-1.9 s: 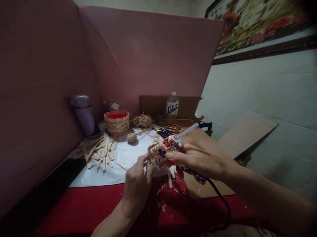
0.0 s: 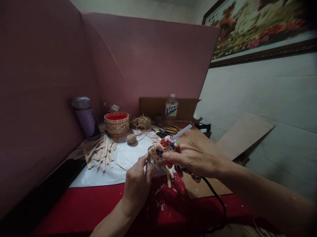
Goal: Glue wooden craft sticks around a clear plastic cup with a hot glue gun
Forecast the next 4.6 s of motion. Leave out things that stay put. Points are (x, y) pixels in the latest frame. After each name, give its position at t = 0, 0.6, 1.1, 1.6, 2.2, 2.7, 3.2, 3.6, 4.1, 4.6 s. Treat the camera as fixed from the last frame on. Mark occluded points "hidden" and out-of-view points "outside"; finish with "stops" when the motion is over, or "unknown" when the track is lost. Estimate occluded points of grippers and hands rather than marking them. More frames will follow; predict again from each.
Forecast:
floral-patterned hot glue gun: (169, 146) (169, 146) (170, 146) (170, 146) (170, 146) (169, 148) (174, 145) (214, 134) (200, 154) (195, 157)
clear plastic cup: (158, 168) (158, 168) (158, 167) (157, 168) (158, 168) (158, 168) (157, 167) (157, 160) (157, 162) (154, 163)

